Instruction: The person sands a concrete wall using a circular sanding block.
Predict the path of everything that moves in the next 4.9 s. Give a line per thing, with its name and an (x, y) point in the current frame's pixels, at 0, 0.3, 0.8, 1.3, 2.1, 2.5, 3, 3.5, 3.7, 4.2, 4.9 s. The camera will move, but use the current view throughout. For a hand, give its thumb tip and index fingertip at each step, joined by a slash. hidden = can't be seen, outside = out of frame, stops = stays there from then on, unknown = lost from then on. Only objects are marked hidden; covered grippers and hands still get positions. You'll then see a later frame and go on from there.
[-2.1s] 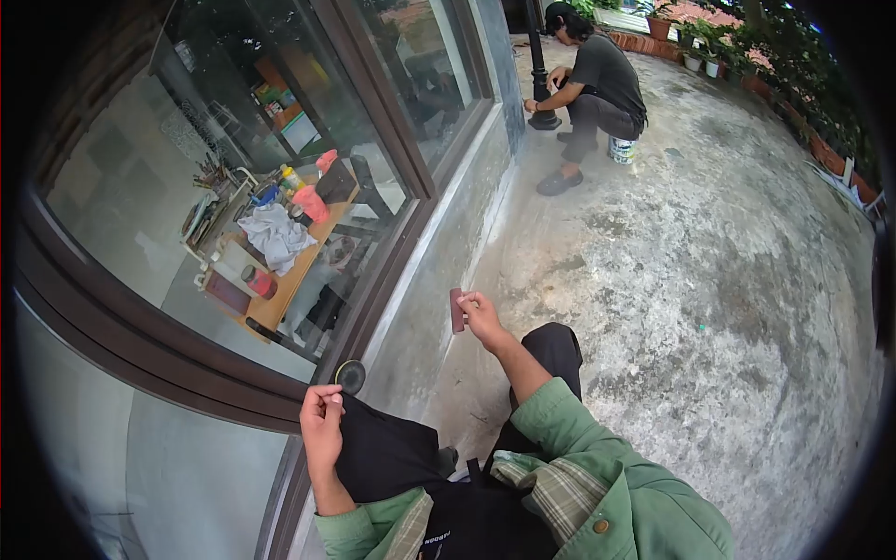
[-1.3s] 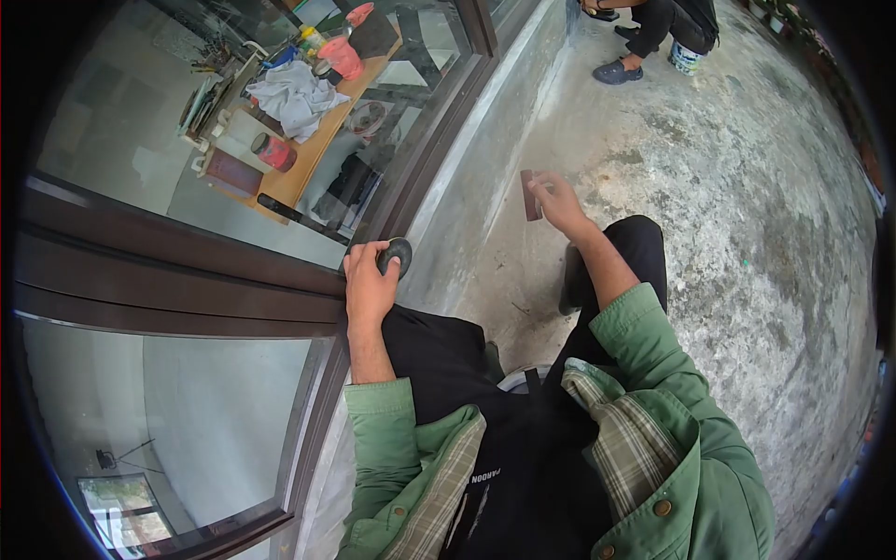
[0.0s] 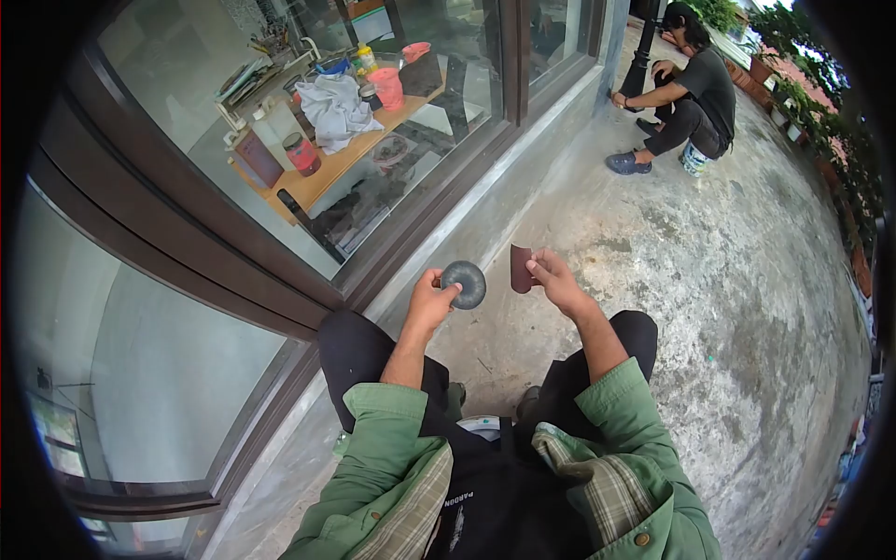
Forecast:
round black and yellow sanding block: (463, 286) (468, 290) (471, 286) (477, 295) (480, 287) (484, 285) (491, 285) (500, 275) (501, 276) (502, 276) (495, 290)
maroon sandpaper disc: (521, 269) (490, 284) (492, 278) (493, 278) (485, 285) (488, 283) (496, 284) (489, 280) (489, 281) (492, 279) (488, 290)
left hand: (460, 284)/(451, 276) (475, 288)/(472, 278) (470, 282)/(474, 270) (468, 277)/(480, 269) (475, 280)/(469, 270) (485, 288)/(467, 257) (495, 293)/(480, 258) (482, 283)/(478, 260) (480, 282)/(479, 262) (486, 285)/(485, 269) (485, 301)/(482, 266)
right hand: (527, 263)/(526, 262) (512, 266)/(506, 267) (508, 264)/(507, 261) (507, 266)/(508, 257) (495, 313)/(493, 258) (499, 309)/(495, 258) (518, 267)/(499, 258) (507, 289)/(495, 248) (505, 290)/(495, 251) (507, 286)/(496, 251) (497, 300)/(488, 266)

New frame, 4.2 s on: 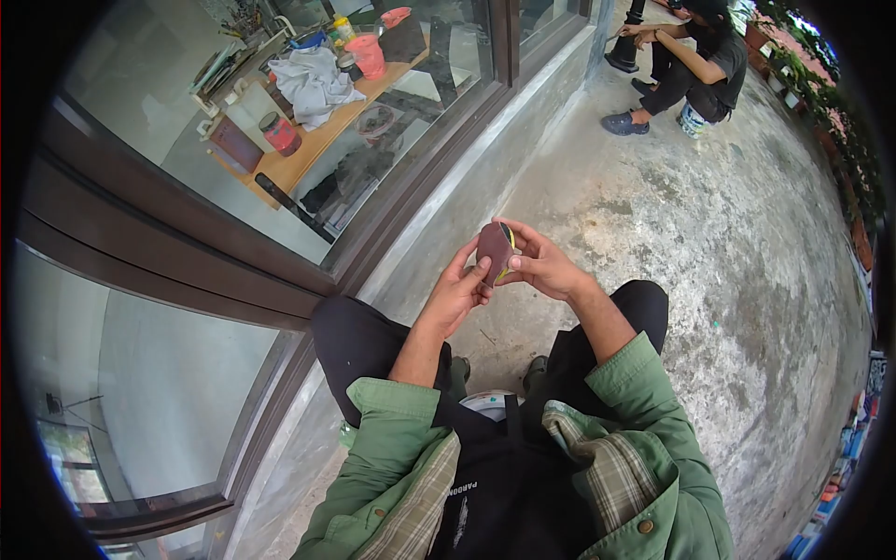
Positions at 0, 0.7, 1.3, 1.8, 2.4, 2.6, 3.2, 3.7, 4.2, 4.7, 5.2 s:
round black and yellow sanding block: (504, 248) (496, 263) (497, 259) (502, 256) (505, 255) (504, 257) (504, 264) (507, 264) (508, 267) (497, 266) (509, 254)
maroon sandpaper disc: (493, 252) (489, 263) (491, 258) (495, 255) (498, 255) (497, 257) (497, 261) (500, 261) (501, 273) (490, 273) (499, 256)
left hand: (487, 259)/(484, 241) (486, 275)/(481, 237) (495, 271)/(481, 234) (495, 263)/(485, 234) (509, 272)/(489, 234) (508, 273)/(488, 235) (504, 269)/(489, 246) (506, 268)/(482, 237) (503, 260)/(501, 249) (489, 250)/(487, 242) (507, 275)/(493, 236)
right hand: (510, 259)/(495, 221) (500, 275)/(487, 237) (502, 276)/(488, 233) (505, 260)/(493, 228) (510, 248)/(494, 231) (509, 249)/(494, 235) (507, 247)/(495, 241) (504, 251)/(493, 240) (504, 244)/(492, 234) (493, 275)/(483, 235) (507, 253)/(494, 222)

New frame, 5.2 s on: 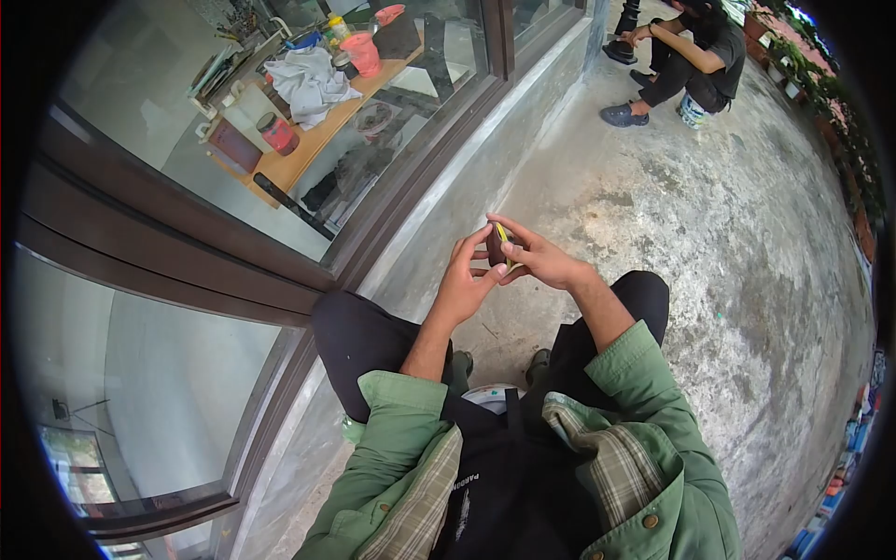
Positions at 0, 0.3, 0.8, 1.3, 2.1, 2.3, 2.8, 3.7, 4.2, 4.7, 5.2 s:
round black and yellow sanding block: (505, 246) (502, 252) (504, 253) (492, 260) (514, 255) (514, 253) (512, 249) (514, 180) (503, 154) (520, 133) (529, 129)
left hand: (504, 267)/(489, 229) (496, 263)/(487, 232) (494, 259)/(485, 231) (475, 250)/(473, 235) (498, 233)/(494, 229) (499, 231)/(494, 228) (484, 234)/(479, 231) (443, 234)/(433, 207) (467, 197)/(462, 180) (469, 173)/(455, 164) (465, 166)/(453, 158)
right hand: (503, 244)/(489, 215) (499, 252)/(490, 224) (498, 251)/(486, 223) (488, 262)/(472, 235) (512, 262)/(496, 227) (516, 258)/(498, 226) (509, 247)/(491, 221) (510, 167)/(515, 165) (498, 149)/(509, 145) (519, 132)/(528, 131) (525, 125)/(534, 123)

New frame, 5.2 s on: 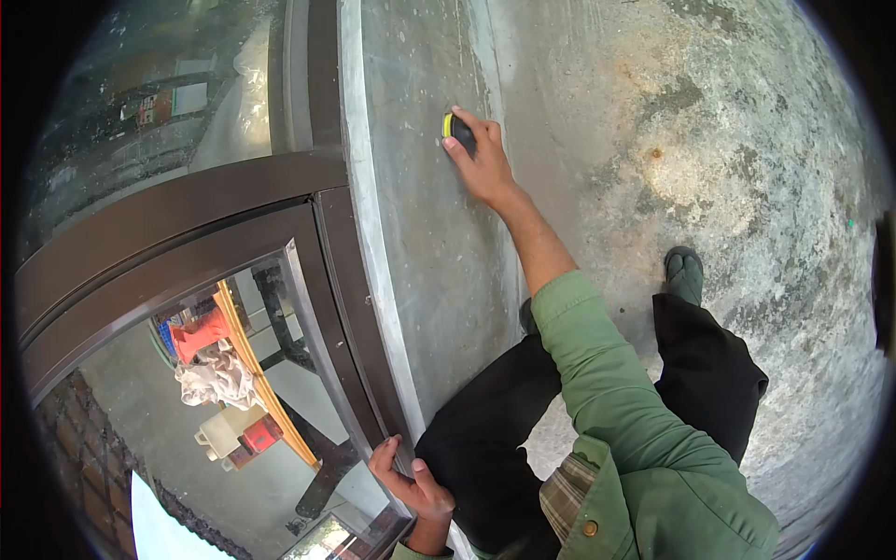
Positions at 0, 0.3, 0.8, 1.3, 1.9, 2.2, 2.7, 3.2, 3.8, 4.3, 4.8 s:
round black and yellow sanding block: (459, 136) (459, 137) (451, 141) (480, 149) (470, 148) (483, 145) (497, 149) (480, 119) (495, 133) (453, 128) (400, 169)
left hand: (414, 461)/(393, 442) (417, 463)/(396, 444) (425, 467)/(401, 449) (433, 470)/(410, 451) (429, 465)/(411, 446) (433, 463)/(416, 442) (424, 458)/(408, 439) (425, 456)/(409, 437) (424, 462)/(409, 440) (426, 464)/(412, 445) (431, 468)/(417, 450)
right hand: (447, 142)/(457, 110) (447, 142)/(456, 112) (437, 151)/(446, 115) (460, 148)/(475, 124) (456, 150)/(469, 127) (471, 144)/(486, 126) (485, 144)/(497, 130) (469, 120)/(482, 101) (482, 131)/(494, 114) (439, 140)/(450, 106) (387, 190)/(389, 136)

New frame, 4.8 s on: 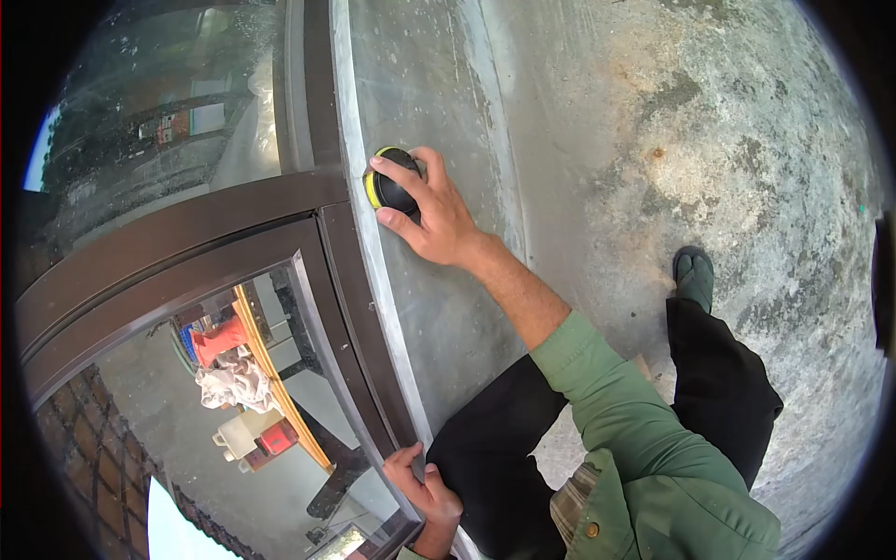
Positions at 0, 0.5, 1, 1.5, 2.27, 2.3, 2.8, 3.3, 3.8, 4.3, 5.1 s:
round black and yellow sanding block: (393, 183) (437, 118) (407, 147) (410, 206) (439, 233) (451, 229) (506, 233) (503, 229) (476, 214) (509, 198) (513, 190)
right hand: (383, 203)/(381, 153) (424, 122)/(439, 92) (391, 168)/(394, 121) (406, 218)/(407, 171) (436, 245)/(442, 204) (432, 251)/(435, 208) (487, 238)/(501, 213) (490, 226)/(505, 209) (467, 222)/(473, 189) (498, 196)/(513, 182) (501, 187)/(515, 172)

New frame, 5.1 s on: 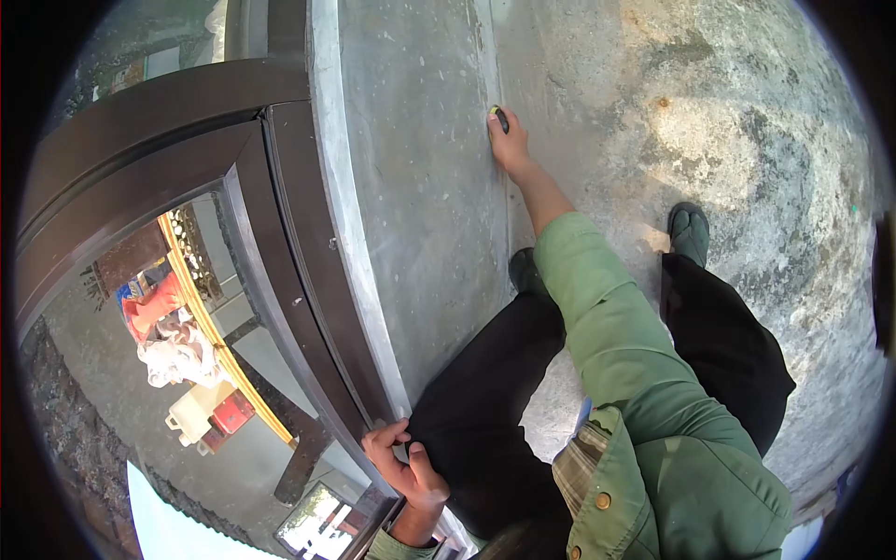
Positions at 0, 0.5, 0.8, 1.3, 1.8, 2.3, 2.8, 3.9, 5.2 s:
round black and yellow sanding block: (500, 120) (499, 149) (493, 114) (495, 98) (497, 103) (496, 101) (494, 107) (496, 138) (491, 99)
right hand: (487, 115)/(502, 102) (484, 142)/(499, 127) (485, 114)/(498, 100) (487, 102)/(500, 89) (490, 103)/(501, 88) (487, 104)/(501, 88) (487, 105)/(501, 89) (486, 141)/(499, 120) (482, 100)/(495, 82)

